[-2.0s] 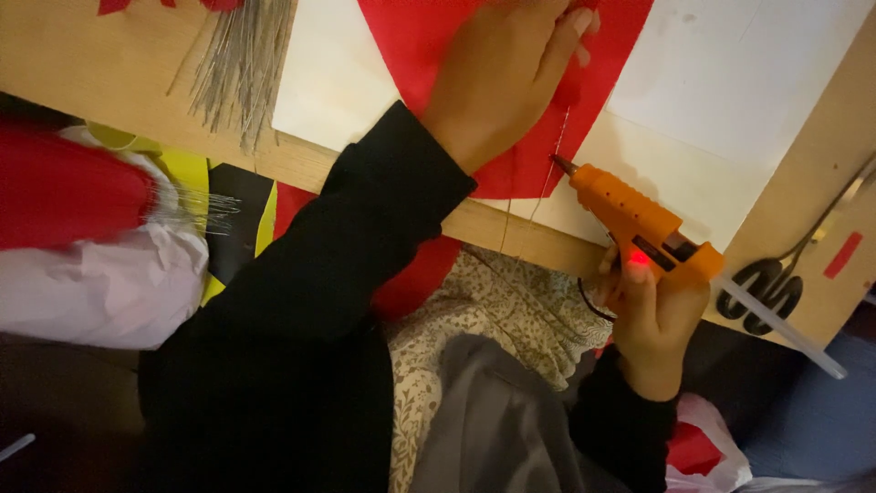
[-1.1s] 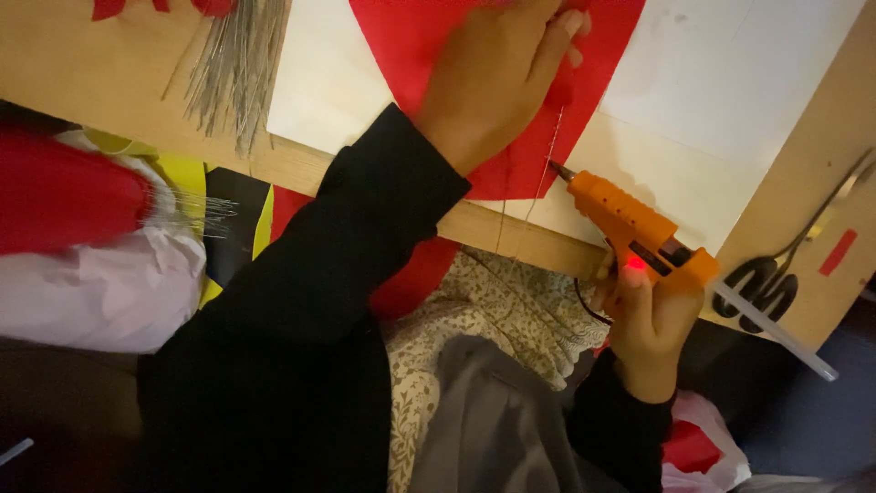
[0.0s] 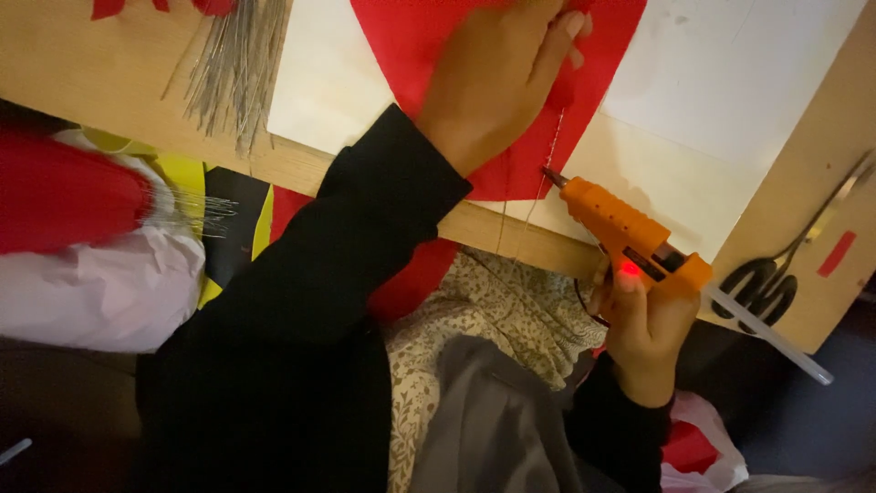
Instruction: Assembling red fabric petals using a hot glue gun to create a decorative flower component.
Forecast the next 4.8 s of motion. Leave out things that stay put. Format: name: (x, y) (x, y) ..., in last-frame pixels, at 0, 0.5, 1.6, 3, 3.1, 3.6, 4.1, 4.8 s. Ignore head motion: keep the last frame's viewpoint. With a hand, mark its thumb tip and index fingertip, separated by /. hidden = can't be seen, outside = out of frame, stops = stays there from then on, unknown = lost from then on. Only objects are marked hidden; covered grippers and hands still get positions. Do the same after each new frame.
orange hot glue gun: (637, 241) (637, 242) (639, 248) (631, 252) (631, 253) (632, 256) stops
right hand: (623, 267)/(595, 314) (629, 271)/(599, 290) (629, 271)/(606, 296) (626, 279)/(595, 291) (623, 277)/(597, 286) (624, 279)/(604, 288) (626, 286)/(601, 296) (625, 286)/(599, 295)

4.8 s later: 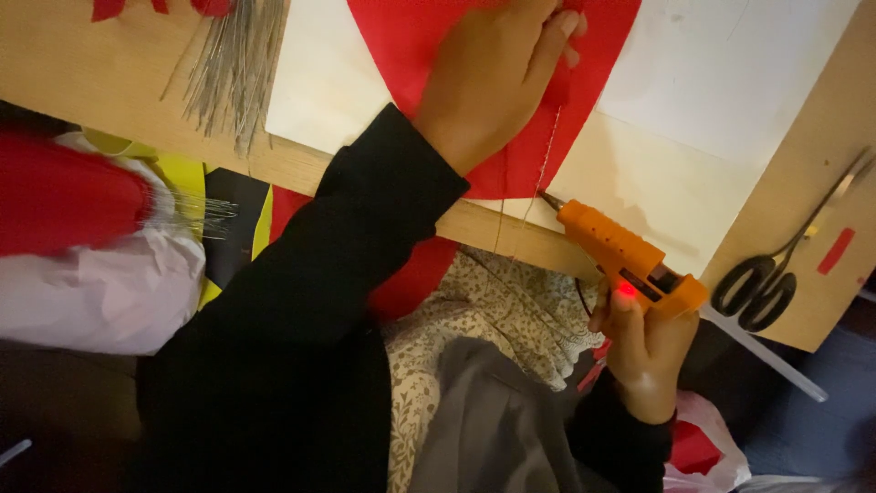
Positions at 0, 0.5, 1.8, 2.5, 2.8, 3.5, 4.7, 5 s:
orange hot glue gun: (632, 262) (625, 264) (761, 102) stops
narrow red fabric strip: (575, 25) (575, 26) (605, 70) (579, 104) (575, 106) (572, 98) (574, 86) (576, 77)
left hand: (568, 18)/(564, 36) (570, 18)/(565, 33) (617, 79)/(630, 70) (546, 93)/(570, 84) (549, 99)/(566, 89) (540, 190)/(575, 83) (538, 212)/(584, 58) (544, 200)/(569, 84)
right hand: (626, 285)/(599, 295) (615, 285)/(600, 292) (569, 114)/(585, 92) (583, 188)/(554, 184) (559, 205)/(545, 204) (532, 260)/(528, 252) (594, 119)/(568, 81) (558, 189)/(559, 124)

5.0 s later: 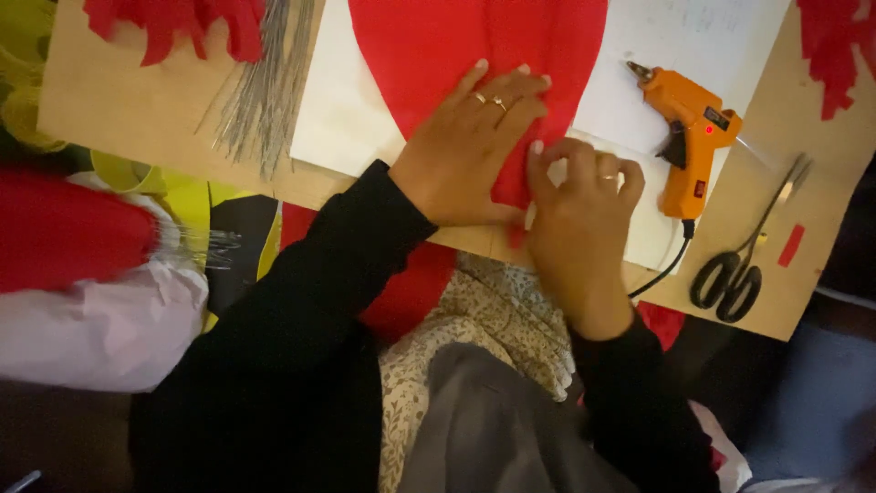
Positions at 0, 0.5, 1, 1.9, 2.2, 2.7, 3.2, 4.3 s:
black-handled scissors: (750, 246) (750, 246) (750, 246) (764, 284) (796, 342) (636, 268) (625, 248) (619, 245)
narrow red fabric strip: (547, 107) (548, 104) (562, 88) stops
left hand: (528, 212)/(542, 113) (522, 220)/(541, 109) (532, 221)/(548, 122) (504, 220)/(501, 238) (529, 200)/(517, 208) (529, 170)/(527, 168) stops
right hand: (540, 201)/(536, 146) (516, 224)/(525, 196) (744, 266)/(743, 256) (742, 333)/(765, 290) (716, 371)/(767, 316) (642, 304)/(648, 251) (643, 276)/(636, 224) (640, 273)/(621, 223)

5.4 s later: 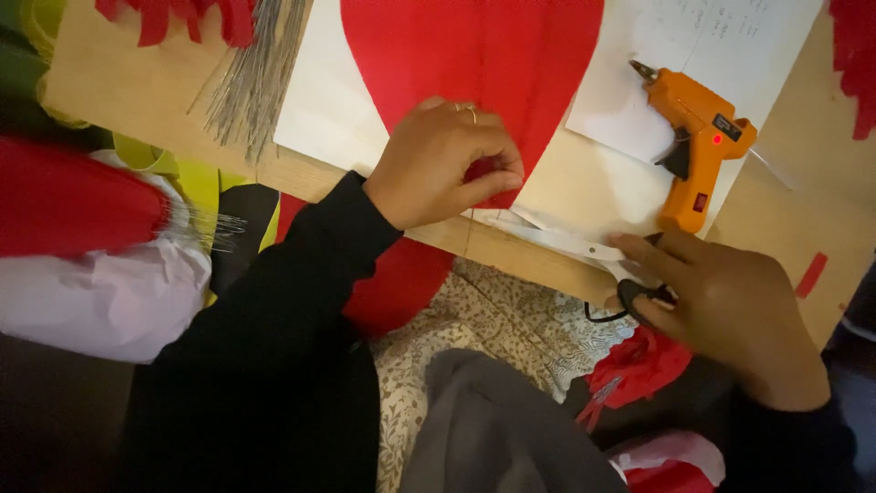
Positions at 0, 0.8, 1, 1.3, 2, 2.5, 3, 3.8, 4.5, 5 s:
black-handled scissors: (606, 256) (579, 260) (571, 265) (574, 260) (667, 260) (766, 265) (767, 290) stops
left hand: (521, 176)/(508, 179) (504, 226)/(494, 225) (505, 204)/(492, 209) (505, 195)/(492, 204) (505, 149)/(499, 160) (463, 166)/(469, 161) (538, 262)/(537, 250) (471, 234)/(461, 133) (297, 88)/(277, 89) (274, 78)/(273, 84)
right hand: (639, 293)/(610, 233) (607, 298)/(585, 237) (596, 303)/(575, 245) (598, 293)/(578, 242) (677, 309)/(676, 247) (733, 287)/(748, 307) (519, 252)/(522, 239) (567, 201)/(569, 144) (535, 256)/(537, 225) (551, 258)/(547, 239)

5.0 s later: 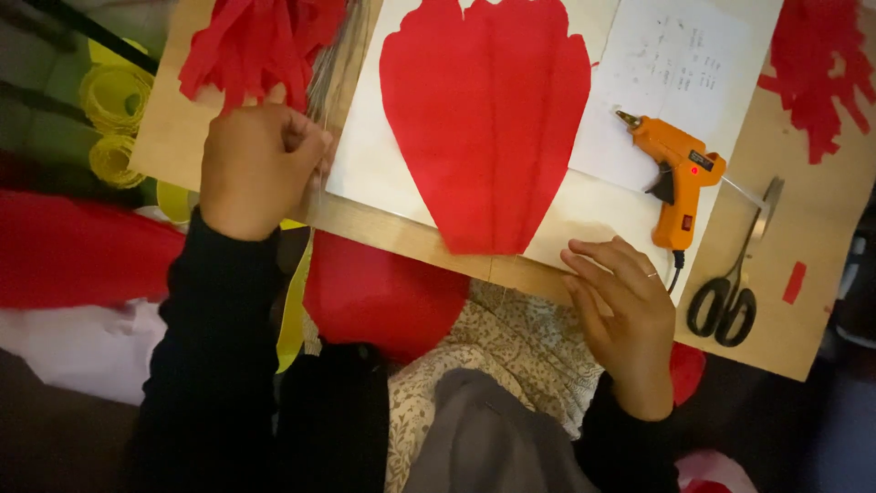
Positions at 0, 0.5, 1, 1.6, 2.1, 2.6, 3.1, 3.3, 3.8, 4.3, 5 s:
thin metal wire: (322, 116) (401, 132) (491, 149) (531, 221) (549, 160) (555, 154) (538, 143) (530, 134) (527, 128) (514, 131) (468, 145)
left hand: (322, 139)/(319, 144) (339, 168)/(356, 180) (494, 316)/(493, 309) (492, 330)/(490, 334) (487, 343)/(487, 342) (478, 321)/(481, 307) (477, 324)/(481, 300) (476, 326)/(478, 301) (471, 327)/(470, 311) (467, 329)/(462, 327) (443, 273)/(445, 276)
right hand: (565, 275)/(562, 259) (545, 288)/(536, 277) (497, 267)/(491, 260) (515, 217)/(525, 216) (548, 117)/(558, 116) (617, 11)/(606, 23) outside/(593, 18) outside/(566, 5) outside/(567, 6) outside/(543, 3) (458, 89)/(454, 102)

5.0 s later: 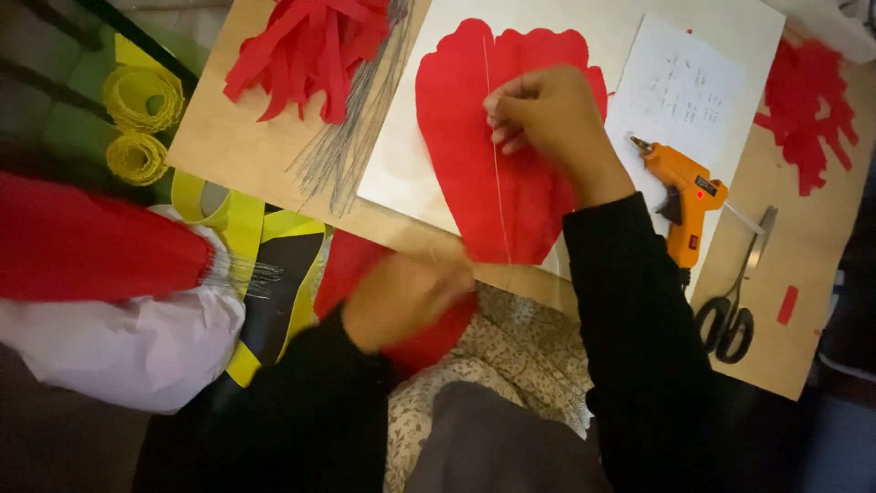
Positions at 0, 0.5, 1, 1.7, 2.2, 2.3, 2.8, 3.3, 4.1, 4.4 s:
orange hot glue gun: (688, 188) (688, 188) (688, 188) (688, 188) (688, 188) (688, 188) (688, 188) (700, 178) (554, 23) (554, 29)
thin metal wire: (497, 157) (504, 154) (493, 151) (488, 160) (486, 158) (485, 159) (483, 160) (483, 160) (479, 166) (484, 158)
left hand: (468, 277)/(466, 281) (481, 154)/(477, 103) (469, 158)/(479, 101) (468, 156)/(485, 126) (492, 173)/(485, 119) (495, 178)/(484, 120) (495, 197)/(482, 118) stops
right hand: (492, 105)/(488, 116) (499, 86)/(498, 84) (498, 87)/(499, 82) (497, 223)/(488, 187) (489, 238)/(481, 194) (487, 241)/(483, 194) (701, 227)/(708, 227) (686, 229)/(684, 224) (559, 43)/(532, 54) (560, 41)/(535, 71)

